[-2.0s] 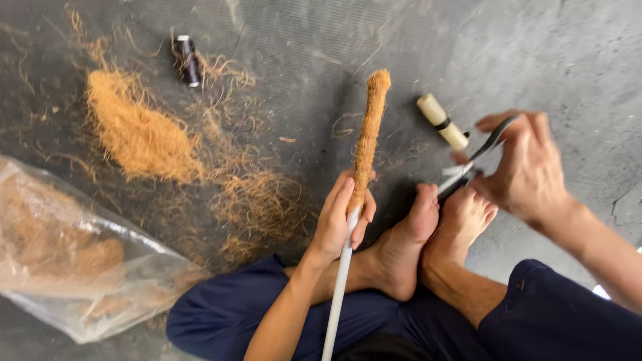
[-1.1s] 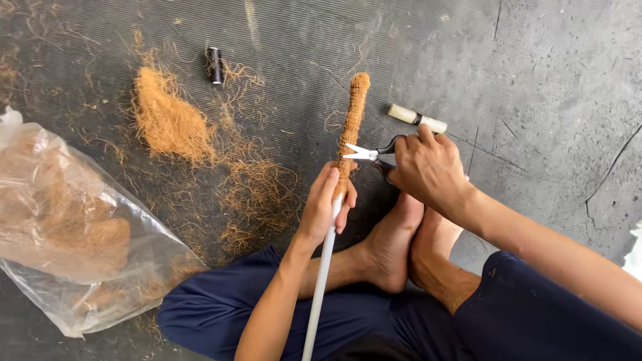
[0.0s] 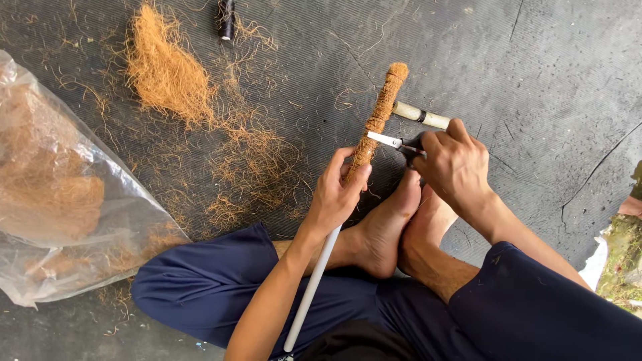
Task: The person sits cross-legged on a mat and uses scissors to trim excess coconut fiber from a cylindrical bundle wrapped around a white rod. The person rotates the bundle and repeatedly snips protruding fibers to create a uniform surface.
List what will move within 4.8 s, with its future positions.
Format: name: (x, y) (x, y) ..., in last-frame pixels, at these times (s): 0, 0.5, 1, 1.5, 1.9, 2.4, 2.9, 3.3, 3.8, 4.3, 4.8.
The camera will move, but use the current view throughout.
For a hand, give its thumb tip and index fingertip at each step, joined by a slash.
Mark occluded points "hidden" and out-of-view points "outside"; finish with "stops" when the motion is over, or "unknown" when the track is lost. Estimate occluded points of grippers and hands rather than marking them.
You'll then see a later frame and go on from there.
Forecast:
white rod wrapped in coconut fiber: (347, 191) (354, 189) (353, 191) (352, 194) (356, 197) (357, 202) (360, 202) (360, 200) (361, 201) (363, 206) (366, 208)
black-handled scissors: (401, 145) (405, 145) (406, 145) (405, 148) (411, 177) (406, 184) (405, 186) (409, 186) (410, 190) (404, 191) (404, 191)
left hand: (365, 164)/(364, 155) (367, 168)/(370, 163) (364, 166)/(367, 166) (366, 169)/(365, 160) (375, 178)/(362, 155) (379, 191)/(362, 166) (380, 190)/(364, 167) (379, 191)/(365, 168) (381, 192)/(366, 171) (385, 195)/(368, 171) (384, 193)/(373, 172)
right hand: (416, 154)/(429, 150) (414, 157)/(426, 147) (418, 156)/(430, 147) (415, 154)/(434, 155) (398, 191)/(423, 193) (411, 202)/(425, 215) (409, 202)/(423, 209) (423, 194)/(428, 211) (422, 200)/(430, 213) stops

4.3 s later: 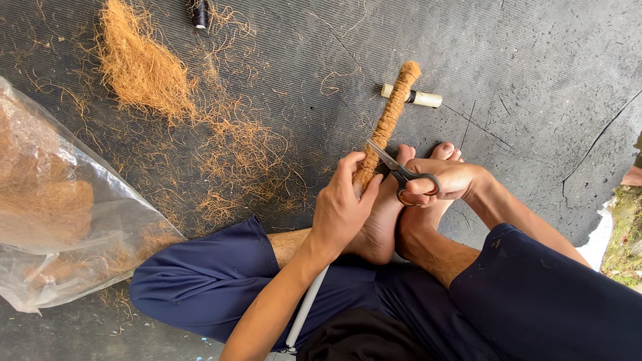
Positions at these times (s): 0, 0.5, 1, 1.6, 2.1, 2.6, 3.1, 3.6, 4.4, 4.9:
white rod wrapped in coconut fiber: (356, 191) (359, 193) (356, 188) (361, 189) (361, 199) (360, 195) (364, 196) (364, 197) (357, 195) (331, 168)
black-handled scissors: (400, 171) (399, 171) (414, 173) (403, 170) (402, 180) (446, 113) (444, 107) (451, 106) (422, 107) (399, 153)
cream tube spool with a band of black thread: (411, 96) (411, 96) (411, 96) (411, 96) (411, 96) (411, 96) (384, 112) (323, 47) stops
left hand: (379, 177)/(359, 153) (377, 176)/(364, 154) (368, 170)/(359, 163) (365, 171)/(356, 163) (352, 164)/(346, 158) (372, 170)/(368, 166) (335, 150)/(333, 162) (314, 139)/(309, 126) (373, 179)/(362, 159) (322, 151)/(347, 142)
right hand: (417, 181)/(427, 195) (421, 178)/(427, 198) (433, 180)/(441, 196) (424, 174)/(433, 194) (425, 184)/(427, 208) (425, 134)/(429, 152) (403, 125)/(409, 131) (413, 127)/(406, 125) (395, 117)/(404, 120) (375, 178)/(387, 192)

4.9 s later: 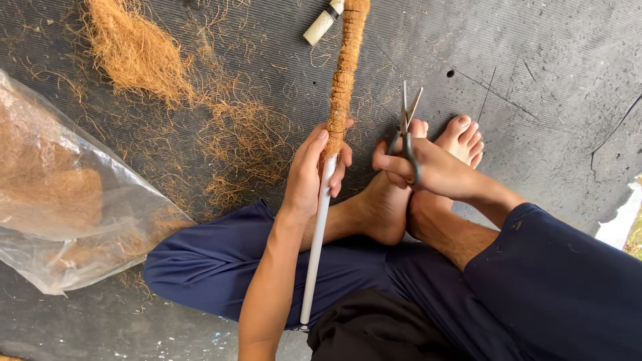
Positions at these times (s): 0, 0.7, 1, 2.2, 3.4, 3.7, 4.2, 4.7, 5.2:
white rod wrapped in coconut fiber: (332, 150) (336, 151) (330, 152) (339, 160) (294, 156) (296, 155) (321, 167) (307, 173) (306, 178)
black-handled scissors: (405, 132) (401, 131) (440, 116) (424, 112) (413, 111) (407, 97) (371, 121) (405, 127) (398, 120)
left hand: (323, 133)/(349, 122) (334, 140)/(345, 128) (327, 137)/(340, 124) (350, 146)/(336, 124) (285, 124)/(301, 111) (288, 128)/(301, 123) (333, 150)/(325, 131) (302, 134)/(322, 127) (309, 140)/(325, 128)
right hand: (379, 160)/(392, 174) (365, 140)/(366, 150) (394, 118)/(392, 130) (394, 108)/(388, 95) (389, 142)/(391, 143) (390, 123)/(402, 124) (347, 146)/(346, 146) (369, 149)/(366, 153) (370, 139)/(382, 148)

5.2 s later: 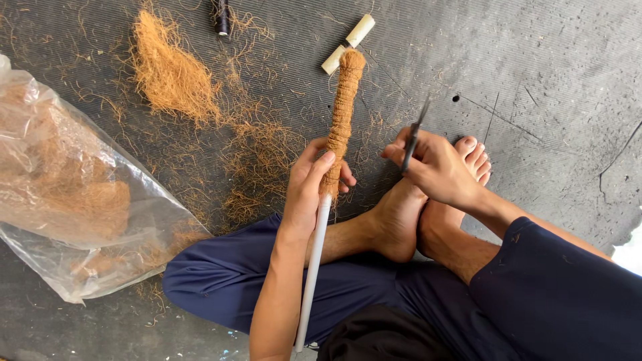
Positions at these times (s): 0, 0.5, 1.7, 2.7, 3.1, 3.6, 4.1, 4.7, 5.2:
white rod wrapped in coconut fiber: (328, 189) (325, 187) (318, 184) (308, 193) (309, 191) (310, 194) (321, 187) stops
black-handled scissors: (414, 135) (436, 131) (392, 181) (383, 159) (414, 166) (361, 178) (353, 178) (352, 179) (357, 182)
left hand: (331, 154)/(346, 143) (328, 153)/(335, 138) (307, 159)/(312, 142) (296, 156)/(303, 144) (296, 157)/(307, 149) (289, 163)/(308, 145) (310, 163)/(312, 148) (317, 161)/(305, 146) (315, 162)/(302, 146)
right hand: (388, 153)/(399, 162) (425, 145)/(420, 148) (418, 187)/(418, 183) (405, 164)/(412, 152) (421, 189)/(421, 191) (375, 191)/(371, 230) (366, 193)/(369, 229) (361, 187)/(372, 220) (365, 187)/(378, 221)

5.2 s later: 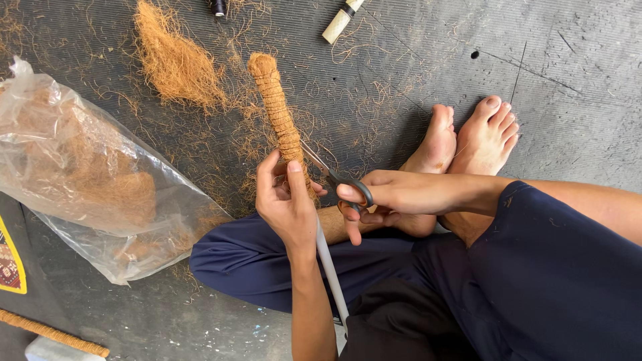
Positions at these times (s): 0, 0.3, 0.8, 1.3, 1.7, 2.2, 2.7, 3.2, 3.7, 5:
white rod wrapped in coconut fiber: (304, 186) (305, 185) (302, 188) (319, 204) (319, 196) hidden outside outside (197, 197) (159, 307)
black-handled scissors: (336, 182) (334, 177) (333, 178) (338, 66) hidden hidden hidden hidden hidden (163, 84)
left hand: (295, 163)/(282, 146) (295, 164)/(284, 147) (291, 164)/(282, 148) (300, 177)/(318, 155) (343, 223)/(364, 186) outside outside/(175, 243) unknown
right hand: (343, 188)/(360, 220) (341, 184)/(355, 219) (344, 185)/(350, 221) (346, 120)/(361, 87) (267, 39)/outside unknown

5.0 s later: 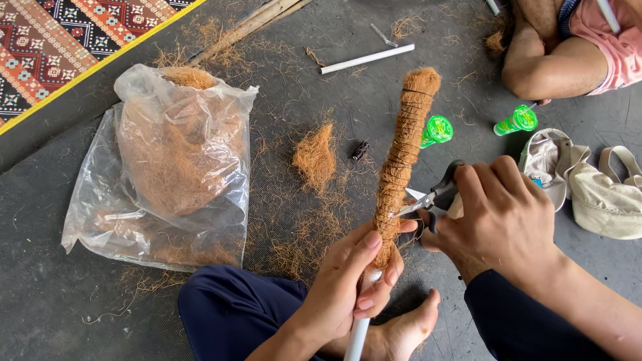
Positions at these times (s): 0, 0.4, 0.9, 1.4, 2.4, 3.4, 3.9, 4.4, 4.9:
white rod wrapped in coconut fiber: (382, 246) (380, 242) (380, 239) (369, 240) (345, 228) (343, 216) (342, 216) (341, 209) (333, 202)
black-handled scissors: (431, 200) (429, 199) (427, 200) (428, 198) (479, 214) (550, 249) (545, 247) (553, 197) (572, 236)
left hand: (373, 233)/(409, 224) (375, 232)/(404, 219) (376, 231)/(403, 217) (352, 225)/(399, 218) (334, 213)/(361, 204) (347, 220)/(341, 194) (360, 217)/(338, 189) (359, 220)/(358, 196) (339, 212)/(347, 185)
right hand: (438, 212)/(464, 181) (451, 203)/(476, 209) (426, 223)/(462, 194) (428, 226)/(461, 196) (415, 219)/(437, 199) (472, 214)/(504, 209) (471, 247)/(495, 236) (507, 192)/(533, 195) (540, 206)/(536, 214)

